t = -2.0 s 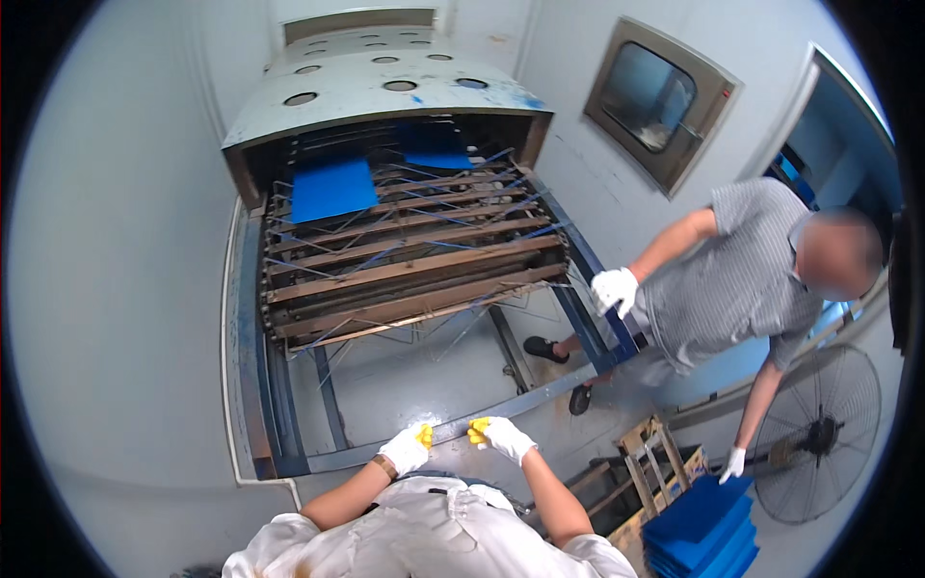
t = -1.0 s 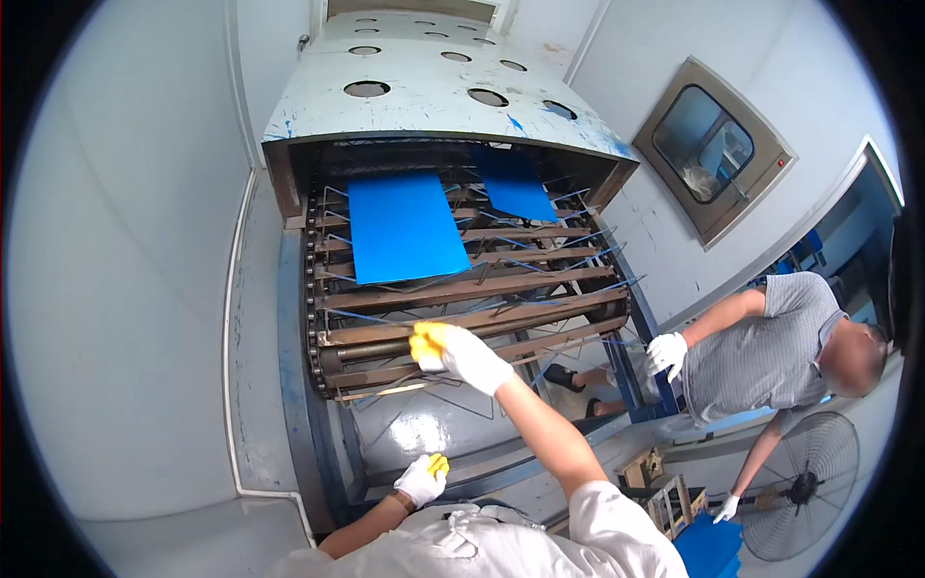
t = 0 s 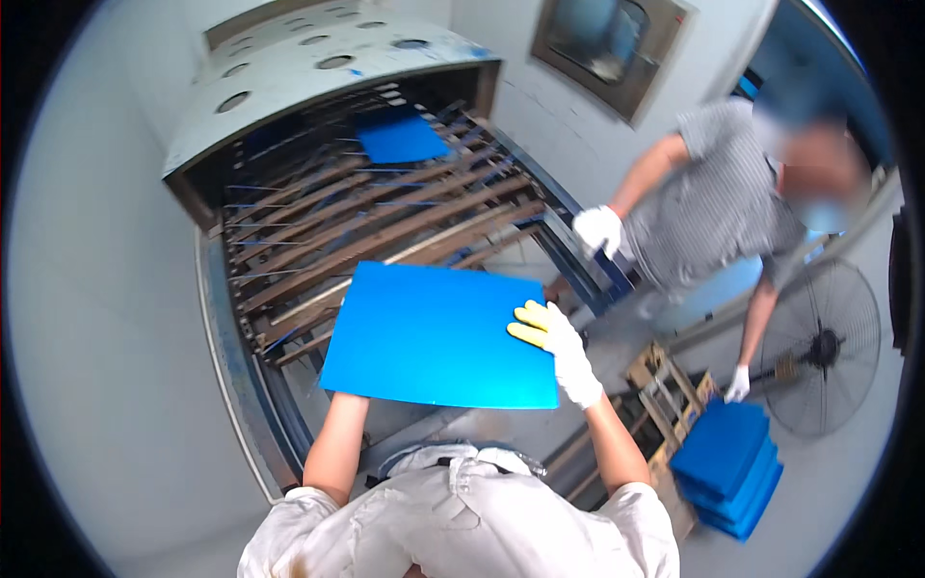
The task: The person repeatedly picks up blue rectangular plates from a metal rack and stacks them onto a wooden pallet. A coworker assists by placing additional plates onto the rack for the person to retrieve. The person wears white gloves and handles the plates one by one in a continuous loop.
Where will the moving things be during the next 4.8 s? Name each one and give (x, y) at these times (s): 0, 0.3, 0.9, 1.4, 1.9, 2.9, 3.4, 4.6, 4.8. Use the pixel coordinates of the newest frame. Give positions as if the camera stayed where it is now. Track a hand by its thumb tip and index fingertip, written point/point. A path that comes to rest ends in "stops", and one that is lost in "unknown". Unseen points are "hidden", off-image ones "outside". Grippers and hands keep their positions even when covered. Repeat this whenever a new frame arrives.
blue rectangular plate: (441, 335) (562, 366) (723, 411) (721, 427) (719, 437) (719, 440) (718, 439) hidden hidden
left hand: (361, 300)/(388, 289) (484, 309)/(511, 309) (524, 400)/(540, 410) (524, 407)/(539, 416) (524, 405)/(538, 414) (506, 407)/(523, 413) (503, 409)/(514, 411) (487, 427)/(490, 422) (489, 429)/(494, 423)
right hand: (537, 344)/(518, 330) (625, 405)/(618, 385) (698, 443)/(692, 448) (699, 456)/(693, 460) (690, 459)/(684, 460) (685, 467)/(672, 469) (580, 454)/(574, 461) (542, 466)/(543, 469) (542, 465)/(542, 469)

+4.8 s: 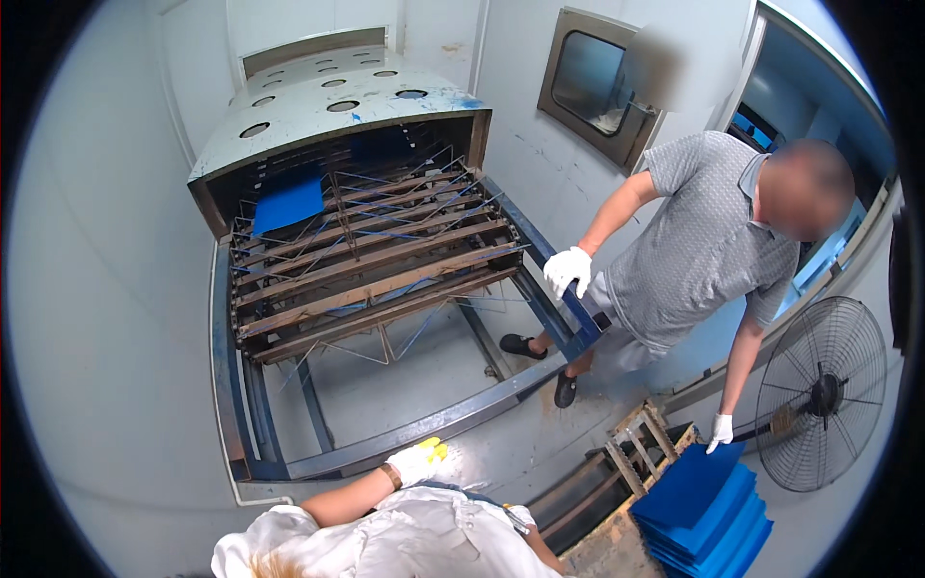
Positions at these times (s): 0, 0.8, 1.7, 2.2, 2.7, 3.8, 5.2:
blue rectangular plate: (288, 204) (288, 204) (288, 204) (288, 204) (283, 222) (596, 407) (661, 431)
left hand: (435, 456)/(442, 451) (439, 447)/(447, 450) (353, 421)/(355, 425) (348, 407)/(352, 407) (323, 400)/(321, 402) (480, 393)/(500, 396) (454, 436)/(467, 443)
right hand: (499, 507)/(500, 511) (502, 515)/(499, 519) (432, 425)/(448, 427) (374, 382)/(375, 381) (282, 256)/(290, 251) (586, 472)/(591, 467) (629, 471)/(621, 476)

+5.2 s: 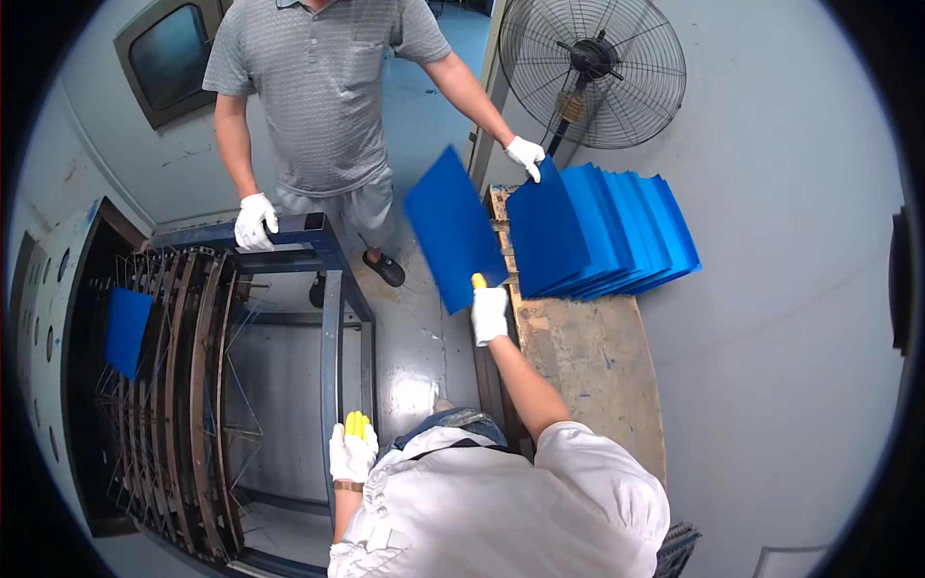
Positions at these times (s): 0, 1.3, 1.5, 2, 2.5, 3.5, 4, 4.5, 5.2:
blue rectangular plate: (454, 231) (555, 232) (551, 234) (551, 234) (551, 234) (551, 234) hidden hidden hidden
blue rectangular plate: (127, 331) (127, 331) (127, 331) (127, 331) (166, 318) (369, 270) (540, 219) (535, 225) (537, 239)
left hand: (337, 424)/(351, 415) (352, 419)/(367, 410) (346, 425)/(359, 416) (289, 482)/(292, 469) (264, 495)/(267, 484) (290, 364)/(312, 349) (345, 394)/(364, 385) (345, 403)/(364, 395) (333, 431)/(347, 421)
right hand: (478, 281)/(478, 290) (532, 288)/(534, 303) (491, 331)/(496, 337) (241, 350)/(243, 363) (161, 339)/(163, 334) (432, 319)/(433, 320) (546, 263)/(547, 264) (546, 272)/(543, 275) (475, 331)/(474, 338)

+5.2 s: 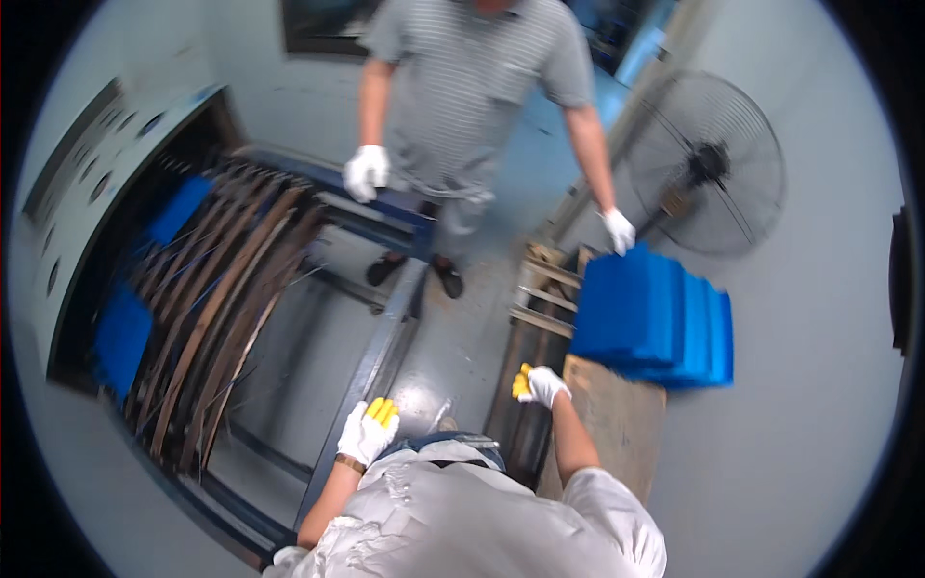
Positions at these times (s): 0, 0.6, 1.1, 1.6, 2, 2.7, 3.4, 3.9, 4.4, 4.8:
blue rectangular plate: (123, 340) (123, 340) (134, 342) (208, 385) (446, 288) (616, 298) (609, 302) stops
left hand: (363, 404)/(380, 401) (307, 446)/(308, 436) (270, 441)/(269, 436) (201, 404)/(209, 383) (340, 336)/(373, 328) (403, 388)/(424, 387) (396, 396)/(415, 396) (354, 408)/(373, 405) (281, 437)/(285, 435) (281, 445)/(286, 441)
right hand: (524, 368)/(521, 374) (213, 389)/(214, 397) (151, 364)/(154, 374) (276, 365)/(257, 350) (495, 353)/(493, 349) (604, 338)/(602, 336) (592, 346)/(577, 358) (448, 378)/(444, 385) (287, 388)/(292, 400) (184, 373)/(186, 385)

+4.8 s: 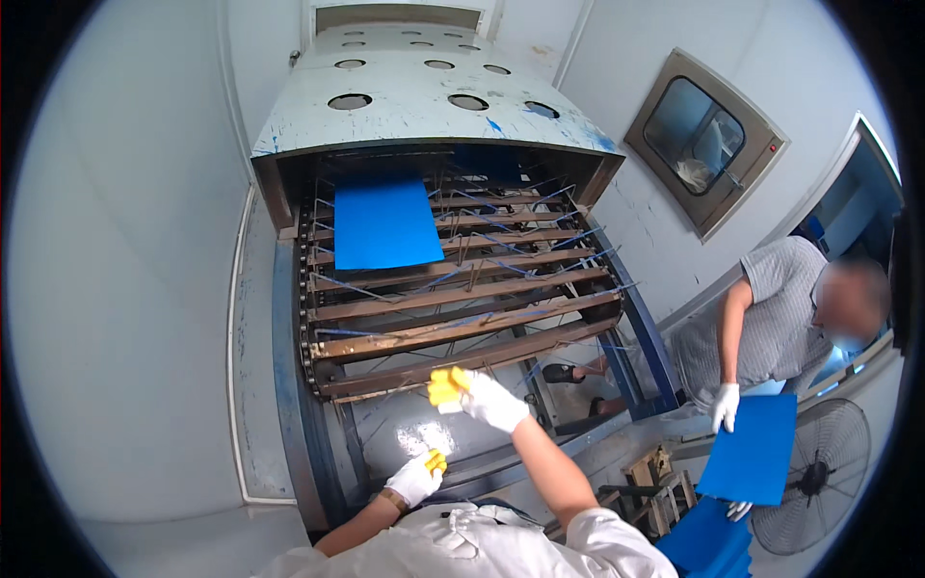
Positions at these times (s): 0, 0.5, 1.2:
blue rectangular plate: (384, 221) (396, 212) (401, 204)
left hand: (441, 475)/(445, 473) (418, 436)/(426, 430) (425, 442)/(431, 438)
right hand: (457, 374)/(440, 379) (407, 243)/(395, 251) (418, 214)/(408, 217)

